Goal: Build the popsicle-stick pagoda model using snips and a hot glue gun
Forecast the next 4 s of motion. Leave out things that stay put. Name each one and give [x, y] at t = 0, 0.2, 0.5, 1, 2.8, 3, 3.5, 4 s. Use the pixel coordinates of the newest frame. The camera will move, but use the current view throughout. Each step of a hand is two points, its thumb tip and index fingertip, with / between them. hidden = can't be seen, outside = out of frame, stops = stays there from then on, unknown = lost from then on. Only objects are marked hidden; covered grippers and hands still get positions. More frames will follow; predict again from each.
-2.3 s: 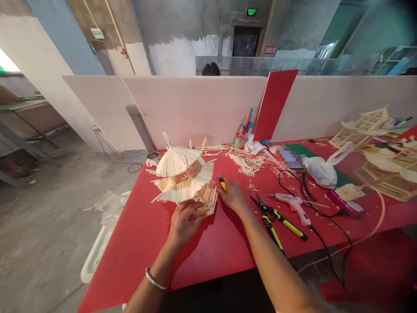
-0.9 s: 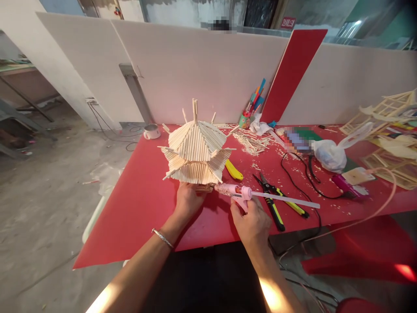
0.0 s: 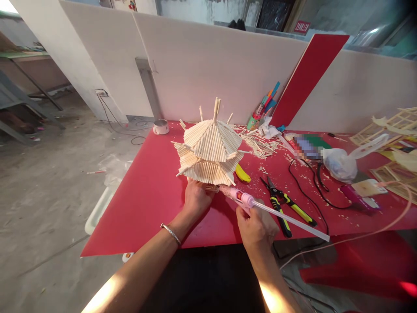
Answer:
wooden stick pagoda model: [210, 156] [209, 156] [209, 157] [208, 156] [210, 156] [211, 157] [213, 155] [226, 155]
pink hot glue gun: [240, 197] [239, 199] [240, 199] [242, 198] [245, 194] [246, 193] [250, 188] [255, 191]
left hand: [212, 187]/[213, 186] [211, 187]/[212, 187] [211, 187]/[213, 186] [212, 187]/[213, 187] [185, 182]/[181, 177] [192, 179]/[190, 162] [195, 169]/[196, 168] [202, 164]/[204, 162]
right hand: [247, 202]/[246, 204] [247, 202]/[245, 203] [247, 202]/[246, 205] [248, 204]/[247, 207] [252, 199]/[252, 202] [253, 198]/[252, 201] [252, 195]/[255, 193] [255, 196]/[259, 198]

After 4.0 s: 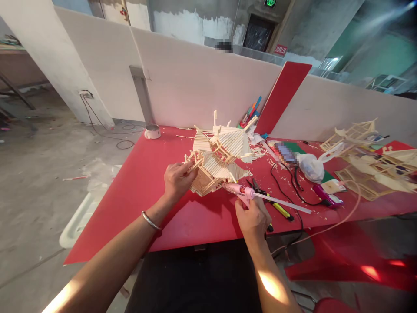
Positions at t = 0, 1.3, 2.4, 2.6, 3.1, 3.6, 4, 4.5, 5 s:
wooden stick pagoda model: [216, 159] [225, 159] [222, 157] [222, 158] [225, 157] [214, 157] [216, 160] [215, 165] [210, 162]
pink hot glue gun: [242, 191] [247, 189] [255, 188] [253, 188] [257, 188] [278, 184] [281, 176] [276, 170] [279, 167]
left hand: [194, 167]/[195, 166] [206, 177]/[210, 166] [213, 194]/[214, 167] [207, 184]/[216, 173] [203, 172]/[204, 183] [218, 161]/[211, 154] [221, 151]/[213, 142] [223, 147]/[210, 140] [218, 143]/[203, 139]
right hand: [243, 197]/[246, 198] [248, 193]/[251, 193] [251, 191]/[256, 190] [247, 191]/[256, 191] [251, 191]/[260, 192] [274, 190]/[280, 189] [286, 186]/[291, 177] [292, 183]/[291, 173] [297, 176]/[294, 168]

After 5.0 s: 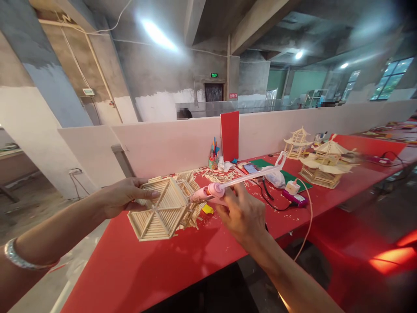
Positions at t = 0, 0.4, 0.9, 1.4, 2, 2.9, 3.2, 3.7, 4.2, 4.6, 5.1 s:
wooden stick pagoda model: [166, 206] [166, 206] [164, 206] [164, 206] [165, 205] [168, 194] [168, 194] [167, 202] [173, 208] [173, 214] [178, 215]
pink hot glue gun: [210, 194] [209, 193] [209, 193] [208, 193] [214, 190] [210, 194] [213, 200] [223, 208] [221, 231] [222, 240] [223, 247]
left hand: [164, 192]/[162, 190] [166, 191]/[164, 191] [162, 193]/[162, 189] [161, 193]/[161, 188] [156, 194]/[156, 189] [152, 217]/[146, 212] [160, 225]/[159, 226] [162, 235]/[170, 233] [170, 253]/[180, 234] [184, 260]/[186, 242] [156, 269]/[161, 268]
right hand: [222, 197]/[221, 192] [221, 196]/[219, 191] [222, 197]/[219, 193] [220, 197]/[219, 193] [224, 200]/[219, 189] [211, 204]/[214, 198] [216, 208]/[220, 202] [218, 216]/[224, 217] [214, 242]/[223, 247] [213, 250]/[225, 254] [213, 260]/[229, 267]

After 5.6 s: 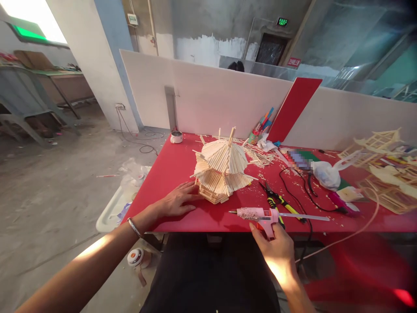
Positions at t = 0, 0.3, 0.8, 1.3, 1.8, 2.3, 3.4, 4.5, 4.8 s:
wooden stick pagoda model: [220, 171] [220, 170] [228, 166] [232, 159] [231, 158] stops
pink hot glue gun: [261, 216] [259, 217] [264, 207] [260, 177] [255, 170] [253, 168] [251, 167] [257, 172] [257, 172]
left hand: [195, 206]/[204, 199] [198, 207]/[204, 195] [209, 191]/[212, 192] [217, 181]/[220, 182] [217, 178]/[217, 184] stops
right hand: [252, 222]/[262, 233] [252, 223]/[260, 233] [257, 212]/[263, 220] [257, 182]/[266, 181] [261, 178]/[262, 176] [260, 176]/[260, 173] [260, 173]/[261, 170] [263, 178]/[262, 173] [263, 179]/[263, 173]

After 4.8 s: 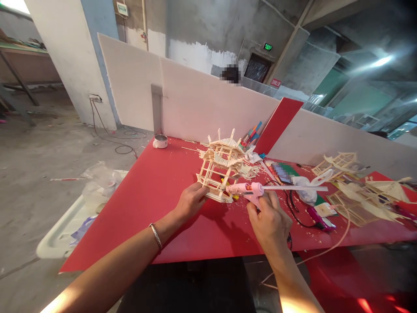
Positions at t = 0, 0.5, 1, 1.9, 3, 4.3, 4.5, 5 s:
wooden stick pagoda model: [221, 170] [221, 169] [222, 170] [222, 177] [220, 182] [223, 183] [226, 178] [226, 161]
pink hot glue gun: [248, 190] [251, 187] [249, 187] [270, 182] [263, 185] stops
left hand: [206, 193]/[206, 199] [206, 193]/[206, 199] [207, 193]/[207, 199] [207, 175]/[210, 182] [205, 181]/[211, 185] [204, 184]/[212, 187] [206, 185]/[209, 189] [205, 185]/[204, 192]
right hand: [255, 199]/[254, 191] [257, 195]/[258, 189] [255, 194]/[257, 190] [279, 189]/[278, 183] [279, 194]/[274, 188] [276, 193]/[273, 187] [272, 193]/[270, 187] [271, 195]/[268, 185]

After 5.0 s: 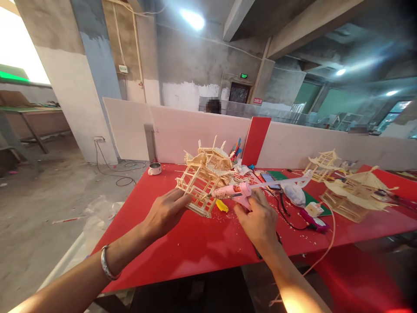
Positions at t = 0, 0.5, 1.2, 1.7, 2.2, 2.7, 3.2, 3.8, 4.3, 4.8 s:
wooden stick pagoda model: [203, 178] [201, 179] [199, 182] [197, 187] stops
pink hot glue gun: [236, 192] [235, 210] [237, 208] [234, 206] [239, 209] [238, 209] [237, 205] [241, 194] [241, 187] [238, 184]
left hand: [187, 200]/[187, 207] [190, 205]/[193, 208] [192, 207]/[195, 209] [188, 213]/[192, 217] [187, 214]/[191, 217] [186, 212]/[191, 214] [189, 212]/[190, 213] [189, 212]/[191, 213] [189, 211]/[190, 213] [190, 210]/[185, 207]
right hand: [242, 201]/[240, 193] [232, 214]/[236, 210] [229, 216]/[234, 211] [226, 214]/[230, 216] [233, 218]/[234, 224] [235, 218]/[235, 228] [234, 212]/[234, 224] [229, 203]/[240, 206] [233, 195]/[243, 193] [230, 194]/[238, 200]

